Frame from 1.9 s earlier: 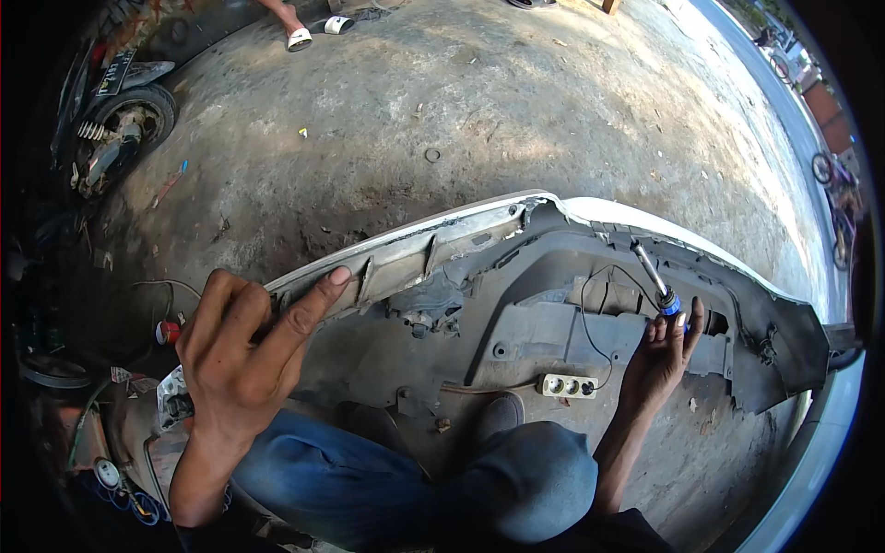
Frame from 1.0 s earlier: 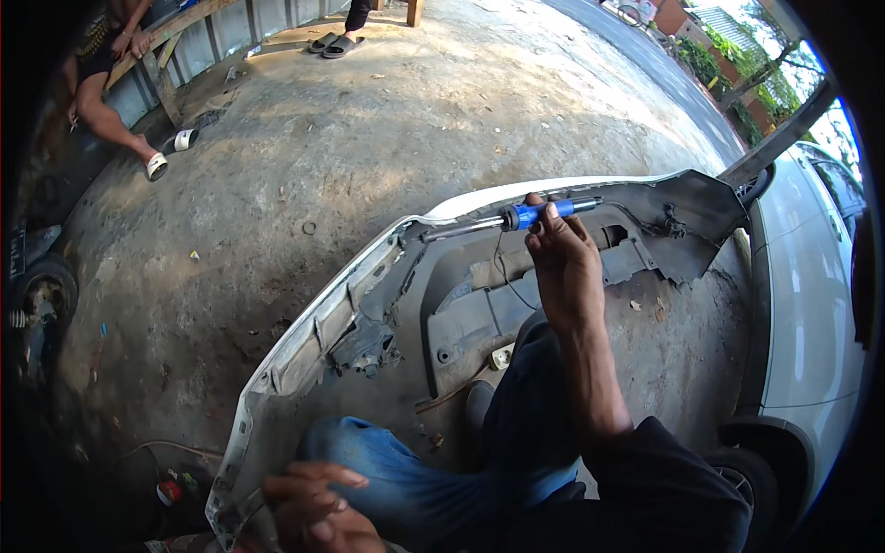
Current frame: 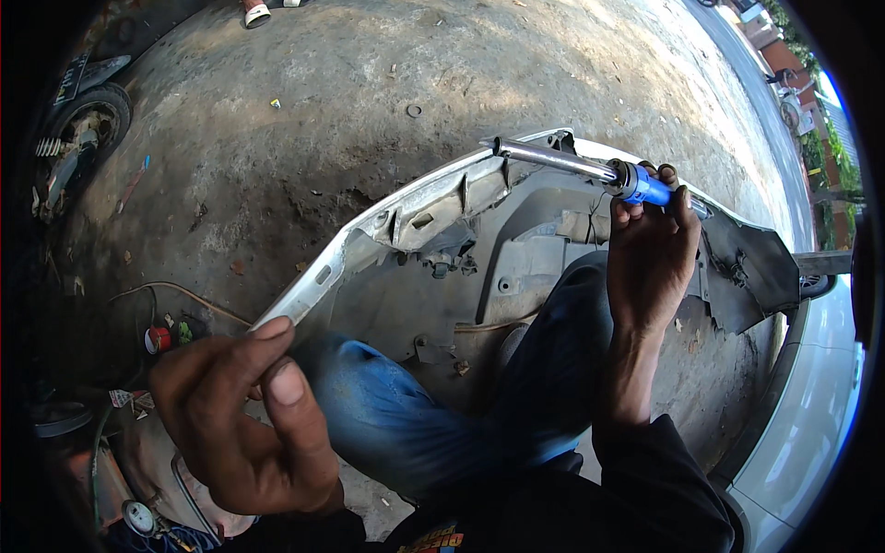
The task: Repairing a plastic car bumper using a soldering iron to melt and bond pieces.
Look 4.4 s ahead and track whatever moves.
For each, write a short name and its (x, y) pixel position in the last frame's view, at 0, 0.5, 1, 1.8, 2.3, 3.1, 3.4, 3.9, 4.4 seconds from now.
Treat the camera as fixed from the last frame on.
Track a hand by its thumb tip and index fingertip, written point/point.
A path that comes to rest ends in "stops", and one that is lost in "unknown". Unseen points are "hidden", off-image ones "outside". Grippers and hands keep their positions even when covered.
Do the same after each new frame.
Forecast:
blue-handled soldering iron: (618, 178) (614, 184) (604, 186) (577, 197) (567, 200) (569, 205) (570, 195) (571, 206) (563, 207)
left hand: (297, 387)/(269, 341) (376, 281)/(373, 231) (377, 261)/(382, 227) (377, 265)/(373, 230) stops
right hand: (694, 201)/(663, 170) (678, 210)/(646, 175) (672, 203)/(641, 170) (654, 207)/(627, 169) (646, 208)/(622, 170) (655, 228)/(626, 184) (620, 219)/(620, 180) (626, 223)/(619, 186) (619, 223)/(610, 186)

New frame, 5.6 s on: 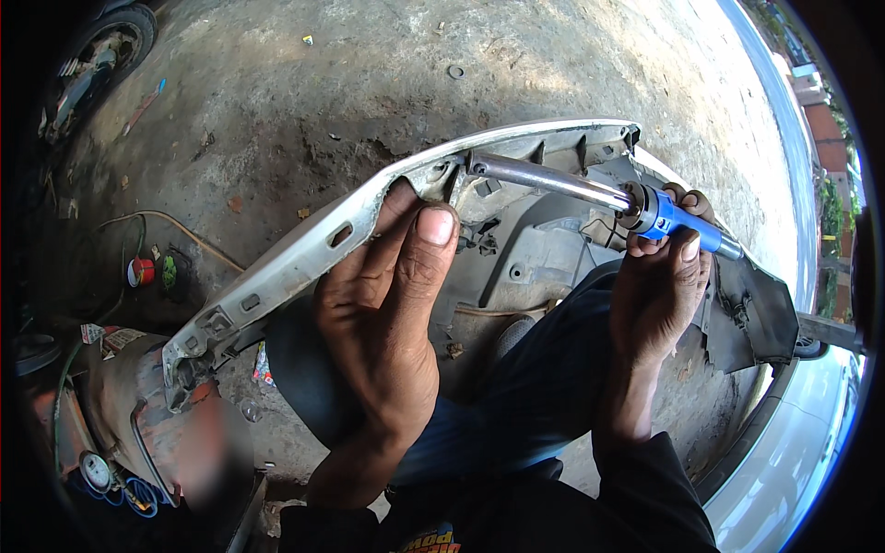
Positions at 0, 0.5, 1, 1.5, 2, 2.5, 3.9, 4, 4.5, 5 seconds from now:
white plastic car bumper: hidden (531, 192) (540, 174) (540, 169) (542, 172) hidden (543, 168) stops

